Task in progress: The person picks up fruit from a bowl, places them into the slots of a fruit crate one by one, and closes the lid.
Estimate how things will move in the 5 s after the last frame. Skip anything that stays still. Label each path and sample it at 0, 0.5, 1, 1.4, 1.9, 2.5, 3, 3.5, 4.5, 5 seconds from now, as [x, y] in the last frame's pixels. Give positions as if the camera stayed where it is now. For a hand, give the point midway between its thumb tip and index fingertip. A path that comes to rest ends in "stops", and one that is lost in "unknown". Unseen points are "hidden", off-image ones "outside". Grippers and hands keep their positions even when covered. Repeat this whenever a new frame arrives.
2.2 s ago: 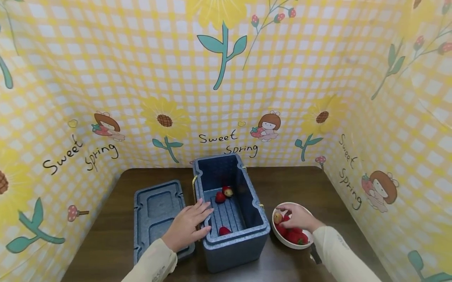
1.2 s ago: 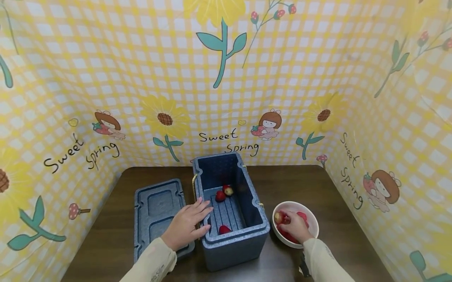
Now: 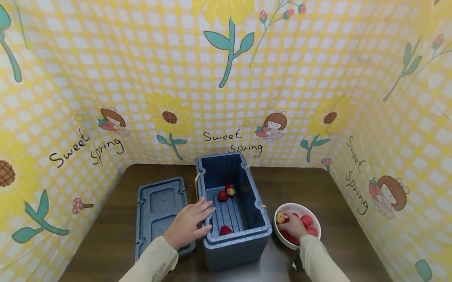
red strawberry with yellow top: [282, 218] [282, 217] [287, 204] [282, 194] [272, 178] [253, 163] [239, 158] [227, 156] [219, 170] [215, 177]
right hand: [271, 220] [270, 220] [274, 205] [270, 194] [260, 179] [242, 164] [230, 156] [217, 156] [210, 171] [207, 177]

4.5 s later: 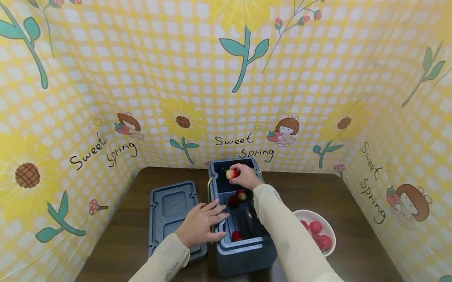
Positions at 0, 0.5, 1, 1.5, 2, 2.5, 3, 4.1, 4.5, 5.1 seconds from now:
red strawberry with yellow top: [232, 174] [228, 181] [226, 186] [234, 213] stops
right hand: [222, 175] [219, 181] [218, 187] [219, 177] [259, 177] [295, 208] [289, 231] [282, 234] stops

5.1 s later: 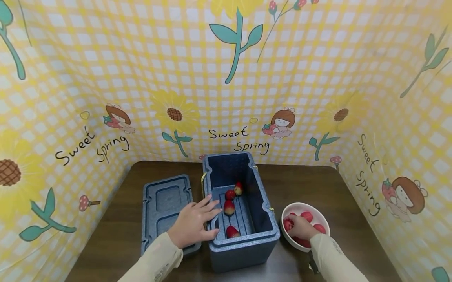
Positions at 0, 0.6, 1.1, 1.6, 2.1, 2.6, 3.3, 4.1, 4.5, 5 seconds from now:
small red strawberry: [288, 224] [290, 208] [284, 185] [271, 170] [252, 165] [236, 160] [227, 165] [220, 181] stops
right hand: [278, 227] [277, 210] [270, 186] [259, 172] [240, 166] [225, 161] [216, 166] [211, 183] stops

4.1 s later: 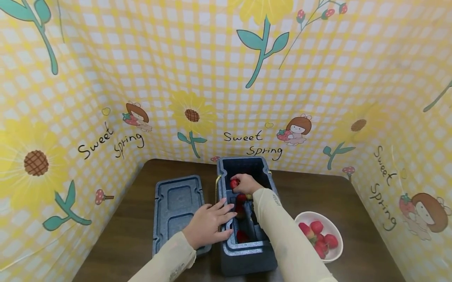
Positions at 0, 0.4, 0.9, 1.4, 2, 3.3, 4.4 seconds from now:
small red strawberry: [234, 183] [235, 184] [235, 183] [230, 200] stops
right hand: [225, 185] [225, 186] [226, 184] [236, 175] [283, 180] [298, 227] [290, 228]

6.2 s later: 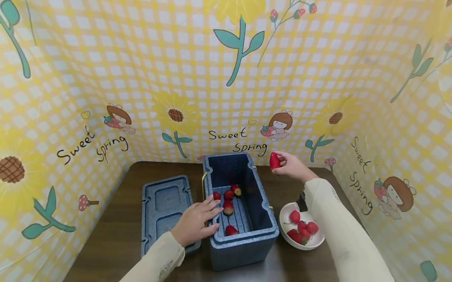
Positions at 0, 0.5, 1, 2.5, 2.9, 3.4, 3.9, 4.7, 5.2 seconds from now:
long strawberry with pale leafy top: [275, 161] [249, 155] [233, 153] [227, 172] [224, 175] [222, 189] stops
right hand: [265, 161] [239, 154] [223, 154] [218, 173] [216, 175] [217, 172] [246, 164] [304, 211] [297, 232]

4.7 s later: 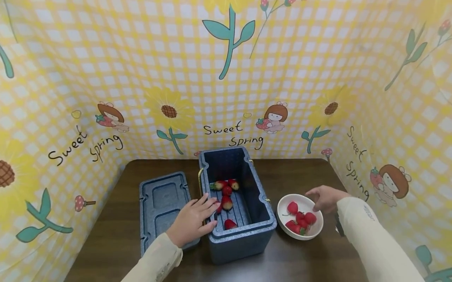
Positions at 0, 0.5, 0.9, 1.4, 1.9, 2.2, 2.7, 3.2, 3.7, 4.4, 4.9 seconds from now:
red strawberry with green leaves: [293, 226] [293, 226] [293, 226] [291, 224] [287, 219] [286, 217] [288, 208] [290, 186] [288, 166] [256, 155] [235, 152]
right hand: [301, 204] [295, 224] [291, 227] [282, 227] [276, 222] [274, 220] [276, 210] [279, 188] [277, 168] [245, 158] [225, 155]

